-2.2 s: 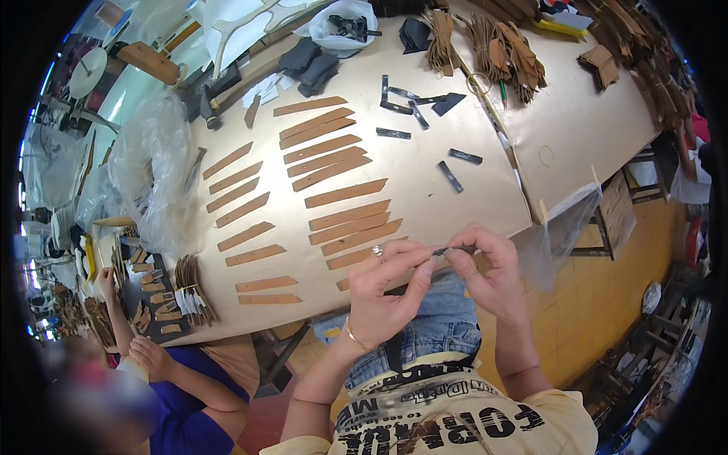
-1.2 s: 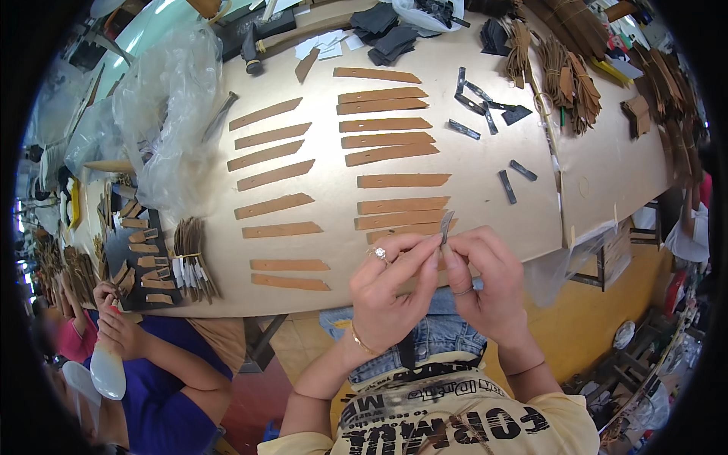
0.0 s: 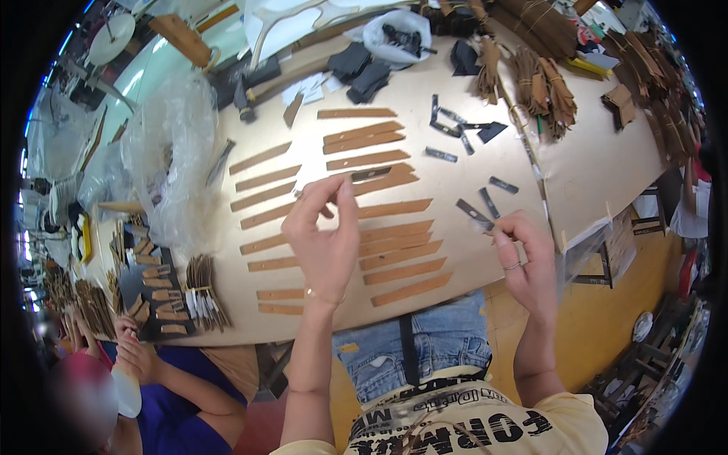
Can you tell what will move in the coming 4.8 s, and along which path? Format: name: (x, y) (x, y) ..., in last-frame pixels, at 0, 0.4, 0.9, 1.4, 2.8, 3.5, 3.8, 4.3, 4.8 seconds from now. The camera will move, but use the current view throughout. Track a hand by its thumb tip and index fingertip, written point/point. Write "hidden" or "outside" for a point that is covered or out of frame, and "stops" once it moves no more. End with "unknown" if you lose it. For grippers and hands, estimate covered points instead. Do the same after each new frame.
small black strip: (370, 174) (464, 182) stops
small black strip: (474, 214) (499, 182) stops
small black strip: hidden hidden hidden hidden hidden hidden (463, 248) (447, 201) (447, 201)
small black strip: (489, 202) (489, 202) (489, 228) (470, 263) (470, 239) (466, 237) (456, 238) (434, 228) (458, 228)
left hand: (345, 188)/(347, 179) (459, 196)/(458, 180) (462, 243)/(463, 228) (454, 272)/(462, 264) (451, 265)/(458, 249) (452, 268)/(459, 252) (435, 257)/(438, 244) (414, 248)/(416, 233) (442, 257)/(447, 242)
right hand: (497, 238)/(496, 229) (487, 186)/(500, 175) (493, 234)/(498, 233) (476, 261)/(477, 255) (464, 271)/(468, 264) (466, 269)/(468, 263) (470, 268)/(472, 263) (497, 236)/(501, 233) (457, 265)/(457, 253)

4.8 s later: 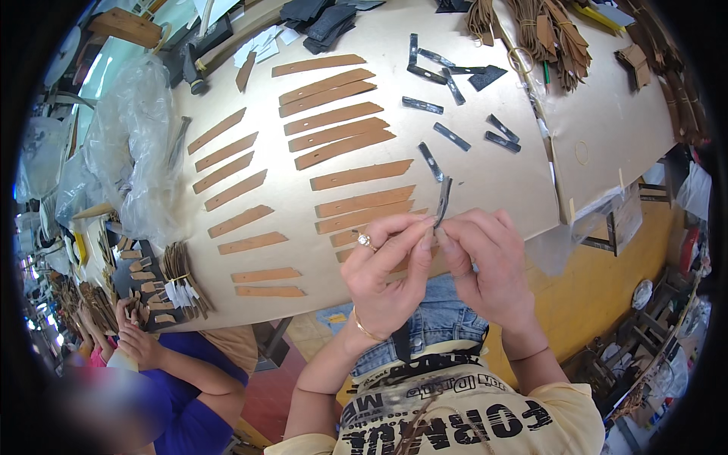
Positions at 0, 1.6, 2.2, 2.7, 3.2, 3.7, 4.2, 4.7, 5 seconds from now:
small black strip: hidden hidden (502, 174) (512, 155) stops
small black strip: (442, 201) (465, 193) (390, 180) (455, 203) (454, 199) (451, 198) (446, 204) (439, 202) (424, 183)
left hand: (424, 234)/(428, 218) (449, 225)/(452, 206) (371, 210)/(374, 198) (435, 226)/(437, 207) (440, 235)/(446, 216) (438, 236)/(443, 216) (435, 234)/(439, 218) (431, 235)/(434, 218) (406, 203)/(409, 190)
right hand: (442, 244)/(441, 231) (467, 233)/(467, 223) (509, 194)/(510, 194) (469, 234)/(473, 225) (459, 238)/(461, 227) (456, 237)/(456, 229) (449, 235)/(455, 232) (445, 238)/(452, 234) (496, 216)/(497, 213)

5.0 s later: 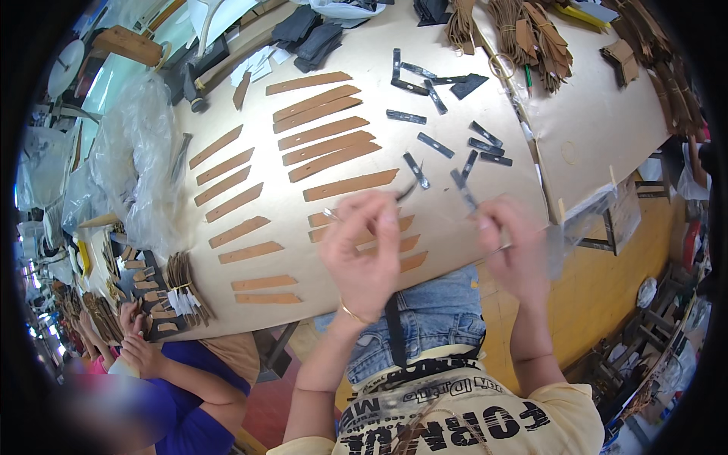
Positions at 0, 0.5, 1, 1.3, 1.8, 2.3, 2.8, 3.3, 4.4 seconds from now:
small black strip: (464, 190) (495, 172) stops
small black strip: (407, 190) (427, 135) stops
small black strip: (469, 165) (469, 167) (472, 197) (454, 206) (428, 215) (419, 227) (426, 223) (423, 219) (428, 210)
left hand: (391, 209)/(393, 196) (451, 196)/(451, 189) (435, 218)/(438, 208) (429, 241)/(435, 223) (415, 247)/(420, 231) (409, 248)/(413, 233) (413, 250)/(417, 235) (410, 250)/(416, 234) (410, 225)/(413, 213)
right hand: (481, 219)/(483, 216) (509, 194)/(514, 197) (464, 236)/(468, 224) (449, 247)/(448, 233) (435, 253)/(435, 241) (427, 251)/(428, 244) (434, 250)/(433, 244) (428, 249)/(431, 242) (462, 235)/(459, 224)

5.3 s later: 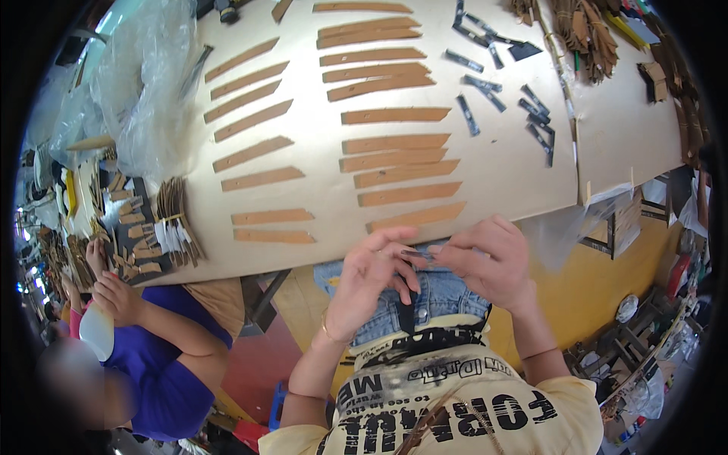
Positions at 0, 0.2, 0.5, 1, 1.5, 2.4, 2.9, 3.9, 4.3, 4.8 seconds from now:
small black strip: (468, 115) (468, 115) (468, 115) (468, 115) (468, 115) (468, 115) (468, 115) (438, 169) (405, 227) (392, 205)
small black strip: (421, 253) (409, 269) (397, 251) (387, 228) (387, 224) (377, 226) (392, 223) stops
left hand: (402, 255)/(415, 239) (407, 271)/(411, 256) (396, 259)/(388, 238) (381, 235)/(377, 227) (382, 231)/(377, 225) (358, 253)/(364, 227) (370, 260)/(385, 225) (389, 232)/(357, 205) (390, 238)/(389, 225) (373, 212)/(365, 214)
right hand: (443, 267)/(436, 251) (433, 284)/(425, 259) (415, 263)/(418, 246) (412, 229)/(422, 227) (411, 227)/(421, 225) (408, 226)/(420, 225) (429, 223)/(443, 198) (475, 178)/(471, 170) (420, 236)/(425, 218) (410, 209)/(413, 202)

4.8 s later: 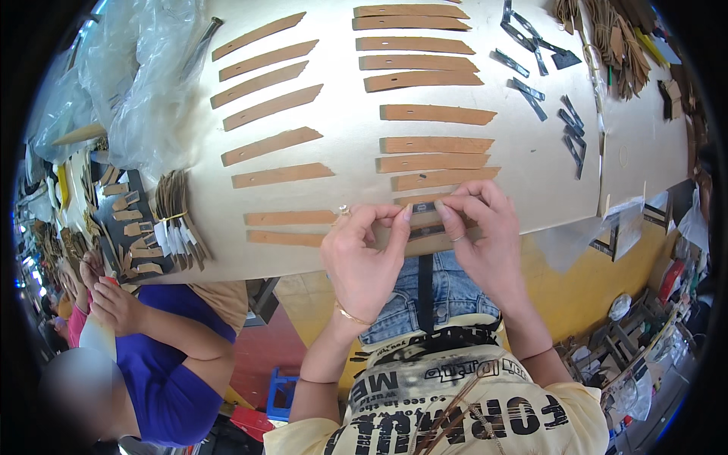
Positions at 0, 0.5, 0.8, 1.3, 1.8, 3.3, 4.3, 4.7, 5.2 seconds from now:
small black strip: (423, 207) (420, 205) (421, 204) (453, 286) (451, 296) (446, 289) (431, 231) (418, 203) (418, 202)
left hand: (404, 214)/(394, 216) (400, 210)/(391, 213) (400, 211)/(390, 213) (427, 295)/(435, 292) (423, 298)/(437, 297) (426, 295)/(427, 293) (413, 244)/(414, 232) (399, 211)/(396, 201) (401, 209)/(397, 200)
right hand: (442, 213)/(446, 205) (440, 211)/(448, 204) (440, 211)/(448, 205) (475, 265)/(470, 285) (474, 296)/(472, 282) (472, 294)/(459, 280) (448, 235)/(455, 229) (437, 205)/(446, 205) (436, 206)/(446, 204)

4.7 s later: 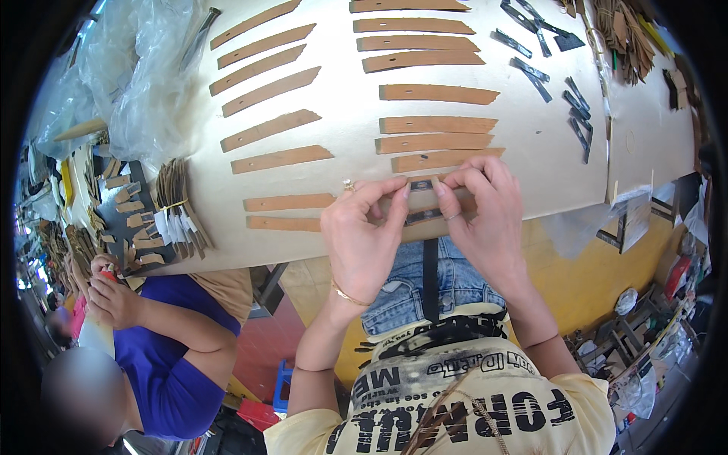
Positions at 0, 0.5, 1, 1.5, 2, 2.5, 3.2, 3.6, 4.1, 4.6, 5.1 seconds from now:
small black strip: (588, 146) (588, 146) (588, 146) (588, 146) (588, 146) (588, 146) (573, 136) (509, 221) (427, 174) (422, 165) (420, 165)
left hand: (402, 195)/(399, 184) (404, 192)/(400, 183) (391, 221)/(409, 185) (391, 217)/(405, 179) (387, 203)/(403, 167) (394, 200)/(401, 167) (376, 198)/(381, 174) (459, 240)/(465, 212) (407, 173)/(400, 174) (402, 170)/(392, 171) (402, 172)/(395, 174)
right hand: (441, 189)/(450, 188) (440, 189)/(451, 188) (440, 190)/(450, 186) (452, 174)/(458, 160) (442, 162)/(448, 156) (433, 165)/(437, 158) (579, 159)/(590, 159) (529, 229)/(530, 225) (445, 171)/(460, 144) (440, 159)/(463, 137) (438, 163)/(461, 153)

